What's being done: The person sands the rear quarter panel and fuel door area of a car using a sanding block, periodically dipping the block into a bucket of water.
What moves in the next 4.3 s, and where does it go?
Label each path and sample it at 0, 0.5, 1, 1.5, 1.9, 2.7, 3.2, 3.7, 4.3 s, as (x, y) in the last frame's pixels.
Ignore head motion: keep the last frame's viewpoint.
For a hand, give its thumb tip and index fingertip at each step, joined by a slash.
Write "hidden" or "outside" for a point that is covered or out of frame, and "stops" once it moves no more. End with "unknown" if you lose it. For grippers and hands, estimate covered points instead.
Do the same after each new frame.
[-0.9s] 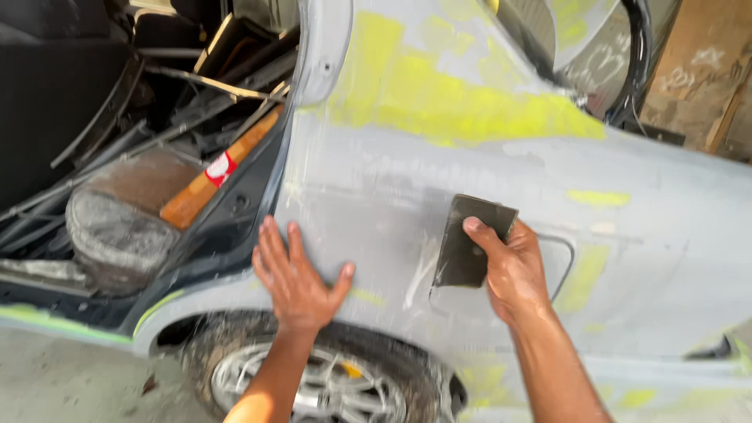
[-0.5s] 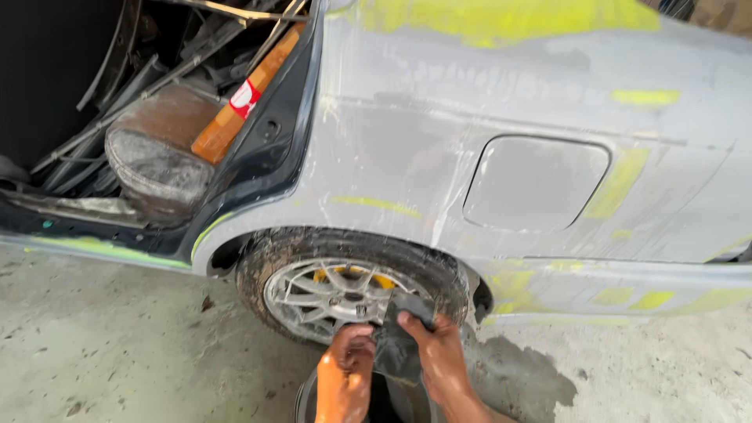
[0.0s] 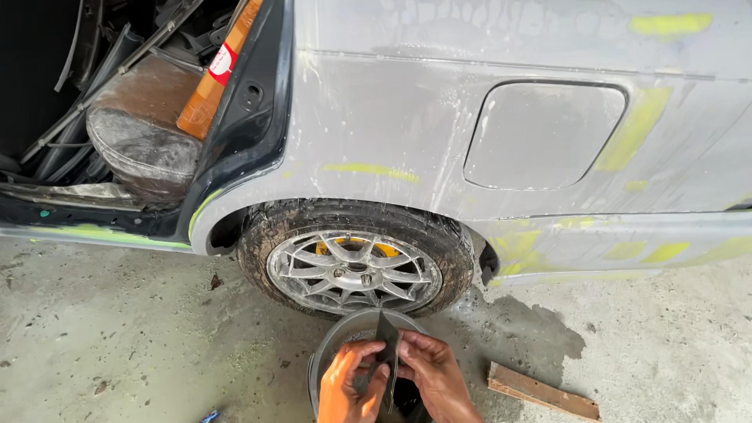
folded sandpaper sheet: (387, 352) (374, 359) (376, 372) (375, 383) (384, 401) (374, 399) (346, 373) (358, 380) (367, 382)
left hand: (384, 377)/(387, 353) (380, 378)/(383, 375) (372, 397)/(382, 379) (325, 371)/(330, 370) (358, 382)/(368, 374) (362, 385)/(361, 386) (314, 370)/(313, 366) (322, 377)/(316, 377) (330, 384)/(332, 371)
right hand: (403, 354)/(391, 342) (382, 377)/(380, 346) (392, 386)/(375, 354) (414, 352)/(399, 344) (412, 372)/(393, 361) (395, 387)/(393, 377) (382, 392)/(379, 384) (391, 374)/(403, 399) (395, 382)/(390, 372)

